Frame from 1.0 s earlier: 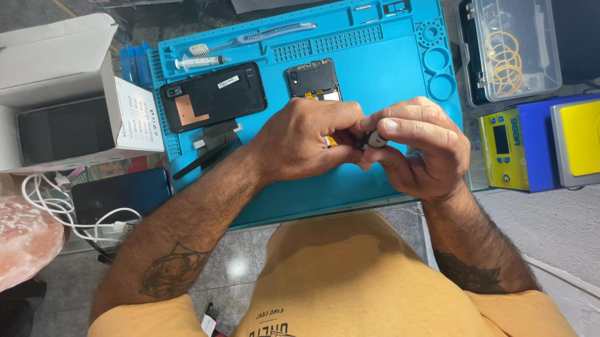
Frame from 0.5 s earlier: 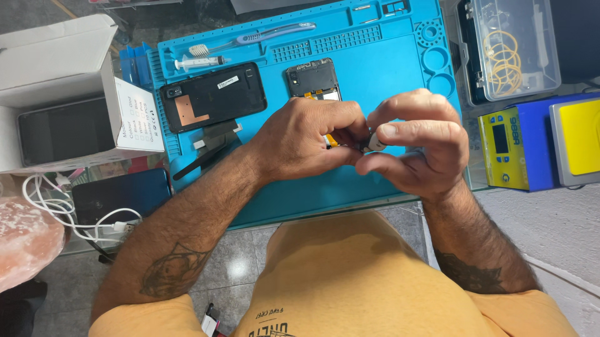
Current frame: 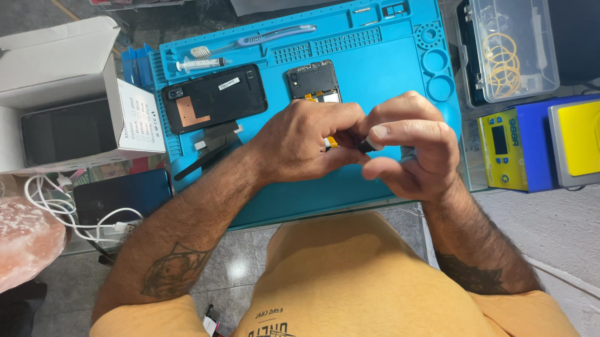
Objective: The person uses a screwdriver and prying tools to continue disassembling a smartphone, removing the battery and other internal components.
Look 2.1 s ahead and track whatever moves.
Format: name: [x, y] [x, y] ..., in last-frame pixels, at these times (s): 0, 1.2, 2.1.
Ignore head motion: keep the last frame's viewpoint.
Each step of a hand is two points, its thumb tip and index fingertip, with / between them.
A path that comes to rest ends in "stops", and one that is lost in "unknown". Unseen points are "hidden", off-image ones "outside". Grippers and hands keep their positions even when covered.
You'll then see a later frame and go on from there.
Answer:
right hand: [365, 173]/[382, 134] [381, 157]/[375, 124] [374, 155]/[376, 121]

